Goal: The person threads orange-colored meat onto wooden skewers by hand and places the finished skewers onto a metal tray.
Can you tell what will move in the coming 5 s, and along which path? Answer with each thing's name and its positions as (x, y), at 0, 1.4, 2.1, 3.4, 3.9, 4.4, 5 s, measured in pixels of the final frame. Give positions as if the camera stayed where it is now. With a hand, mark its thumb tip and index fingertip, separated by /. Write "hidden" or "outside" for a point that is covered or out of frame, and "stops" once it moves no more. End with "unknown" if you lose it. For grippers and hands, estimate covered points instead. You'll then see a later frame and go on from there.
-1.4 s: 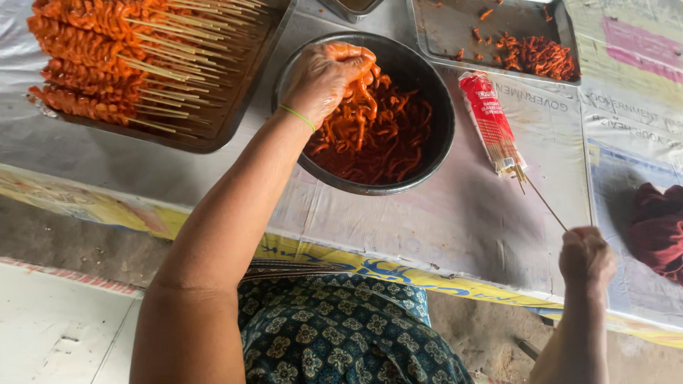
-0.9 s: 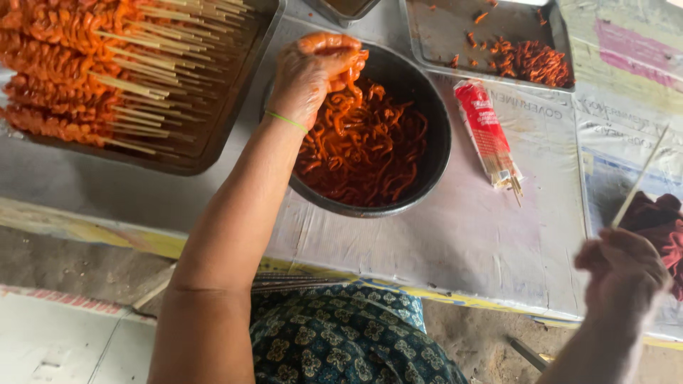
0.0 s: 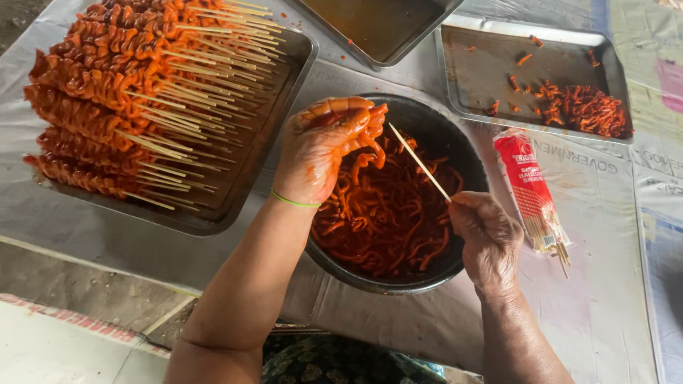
wooden skewer: (423, 166) (417, 178) (430, 173) (423, 174) (438, 174) (441, 181) (425, 176)
orange marinated meat strip: (369, 137) (393, 162) (388, 149) (405, 165) (411, 156) (400, 161) (400, 150)
left hand: (358, 115)/(365, 107) (385, 139)/(392, 130) (379, 127)/(388, 125) (402, 153)/(409, 141) (390, 142)/(396, 141) (383, 135)/(389, 134) (384, 129)/(392, 128)
right hand: (458, 210)/(455, 202) (448, 214)/(446, 206) (467, 205)/(470, 198) (459, 213)/(460, 206) (472, 209)/(482, 201) (480, 207)/(487, 202) (457, 213)/(464, 205)

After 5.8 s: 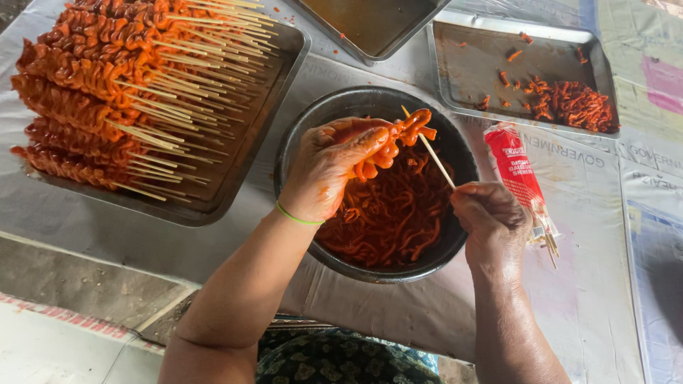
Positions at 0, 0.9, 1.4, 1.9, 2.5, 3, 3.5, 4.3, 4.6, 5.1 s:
wooden skewer: (431, 151) (424, 165) (421, 166) (413, 168) (427, 157) (425, 163) (429, 165) (428, 163) (432, 161) (425, 167)
orange marinated meat strip: (408, 128) (392, 141) (392, 141) (392, 141) (411, 136) (402, 144) (407, 146) (410, 146) (409, 145) (396, 146)
left hand: (375, 130)/(388, 129) (365, 124)/(372, 122) (368, 124)/(373, 122) (377, 129)/(388, 127) (390, 139)/(401, 132) (373, 131)/(380, 124) (368, 130)/(375, 120) (382, 145)/(385, 136) (367, 127)/(376, 127) (368, 127)/(373, 120)
right hand: (459, 197)/(464, 192) (460, 200)/(467, 199) (455, 203)/(464, 202) (442, 206)/(452, 208) (451, 203)/(456, 195) (457, 201)/(465, 195) (462, 198)/(469, 196) (461, 200)/(463, 191) (464, 192)/(471, 190) (458, 196)/(465, 193)

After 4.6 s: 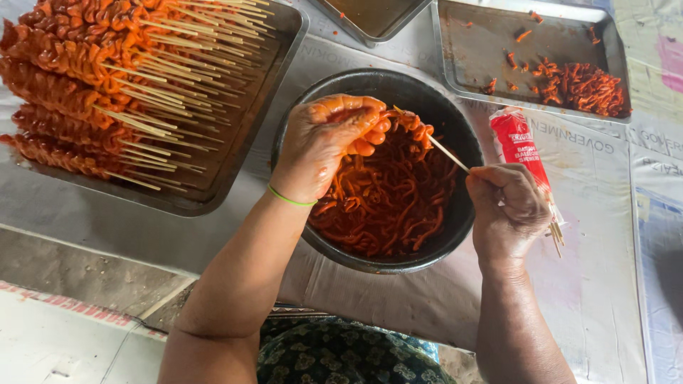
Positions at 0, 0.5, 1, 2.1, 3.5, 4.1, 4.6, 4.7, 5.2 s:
wooden skewer: (437, 144) (428, 151) (424, 151) (398, 154) (483, 106) (477, 103) (446, 99) (434, 103) (423, 112)
orange marinated meat strip: (412, 128) (399, 129) (402, 127) (428, 177) (485, 110) (481, 115) (460, 127) (450, 132) (443, 138)
orange marinated meat strip: hidden hidden hidden hidden (352, 139) (345, 130) (389, 100) (400, 103) (399, 101)
left hand: (368, 109)/(377, 108) (368, 109)/(374, 102) (384, 119)/(395, 108) (414, 172)/(421, 161) (339, 143)/(349, 141) (355, 120)/(350, 120) (402, 65)/(403, 62) (408, 66)/(407, 63) (402, 56)/(404, 50)
right hand: (469, 177)/(477, 175) (463, 181)/(471, 177) (454, 184)/(464, 184) (444, 194)/(443, 185) (485, 148)/(490, 147) (486, 149)/(488, 149) (477, 156)/(474, 155) (469, 158)/(467, 157) (463, 163)/(460, 159)

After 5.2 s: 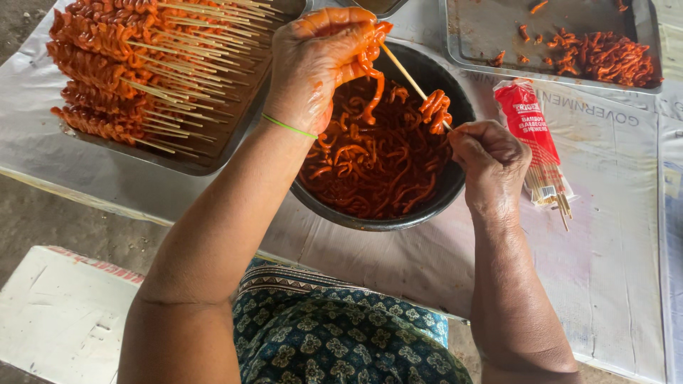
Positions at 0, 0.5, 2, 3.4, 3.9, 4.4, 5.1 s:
wooden skewer: (414, 85) (413, 87) (415, 97) (423, 97) (420, 87) (419, 98) (418, 98)
orange marinated meat strip: (372, 70) (374, 85) (389, 75) (396, 76) (394, 70) (389, 77) (393, 76)
left hand: (368, 24)/(374, 19) (378, 43)/(384, 36) (375, 59)/(380, 56) (368, 59)/(373, 51) (381, 65)/(387, 58) (366, 57)/(366, 43) (369, 58)/(377, 59)
right hand: (458, 136)/(455, 133) (453, 138)/(450, 133) (455, 141)/(460, 137) (467, 138)/(473, 136) (462, 134)/(470, 135) (468, 137)/(470, 133) (466, 138)/(464, 134)

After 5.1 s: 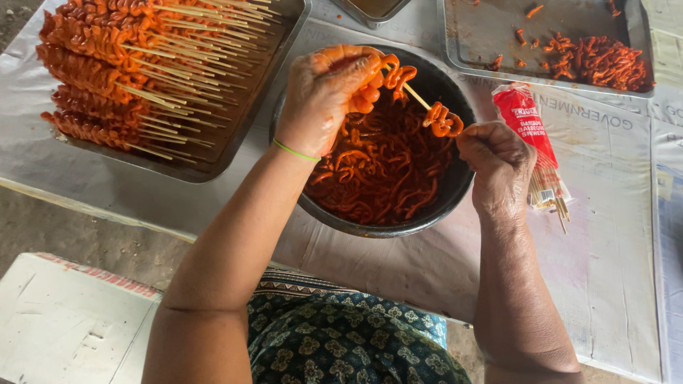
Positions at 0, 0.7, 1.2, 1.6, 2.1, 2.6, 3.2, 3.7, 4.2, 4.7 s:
wooden skewer: (418, 98) (422, 99) (422, 102) (415, 98) (407, 97) (397, 99) (394, 102) (458, 79) (439, 77) (419, 91)
orange marinated meat strip: (443, 121) (448, 119) (445, 118) (438, 117) (427, 120) (427, 123) (419, 129) (467, 104) (457, 111) (440, 118)
orange marinated meat strip: (394, 77) (394, 79) (389, 81) (385, 78) (382, 82) (412, 109) (403, 111) (459, 79) (446, 89) (427, 100)
orange marinated meat strip: hidden hidden hidden hidden hidden hidden hidden (369, 145) (367, 73) (370, 84)
left hand: (370, 58)/(378, 60) (364, 59)/(371, 56) (367, 60)/(375, 55) (370, 60)/(377, 51) (373, 68)/(387, 66) (409, 115)/(414, 98) (423, 123)/(427, 113) (363, 141)/(369, 141) (377, 21)/(383, 19) (378, 38)/(387, 40)
right hand: (466, 138)/(464, 134) (470, 141)/(478, 135) (471, 138)/(478, 140) (460, 140)/(465, 135) (449, 146)/(453, 145) (444, 146)/(451, 147) (445, 150)/(443, 148) (482, 136)/(478, 142) (479, 141)/(476, 142) (467, 145)/(467, 142)

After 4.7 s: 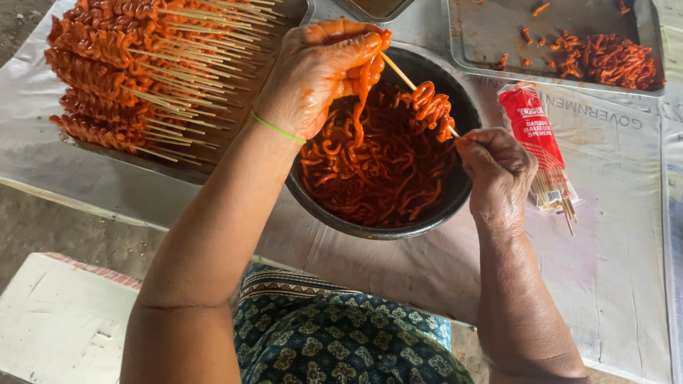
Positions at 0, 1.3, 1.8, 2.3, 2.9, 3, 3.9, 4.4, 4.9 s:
wooden skewer: (416, 91) (416, 90) (429, 82) (419, 100) (412, 97) (411, 96) (423, 102) (421, 103) (433, 90)
orange marinated meat strip: (438, 117) (435, 117) (450, 112) (449, 121) (438, 123) (437, 123) (450, 120) (440, 119) (457, 113)
orange marinated meat strip: (425, 99) (422, 99) (437, 91) (429, 106) (418, 106) (417, 105) (431, 106) (423, 104) (440, 96)
orange marinated meat strip: (366, 83) (360, 90) (376, 97) (364, 94) (371, 99) (370, 99) (367, 88) (375, 97) (386, 90)
left hand: (372, 37)/(382, 40) (371, 46)/(382, 40) (384, 87)/(393, 85) (362, 60)/(369, 58) (380, 74)/(384, 72) (386, 80)/(385, 79) (359, 65)/(365, 58) (381, 74)/(386, 70) (382, 90)/(389, 85)
right hand: (465, 144)/(465, 141) (462, 144)/(462, 142) (476, 139)/(474, 141) (473, 141)/(478, 138) (461, 144)/(464, 142) (461, 145)/(463, 143) (479, 141)/(491, 138) (466, 140)/(475, 141) (478, 137)/(481, 138)

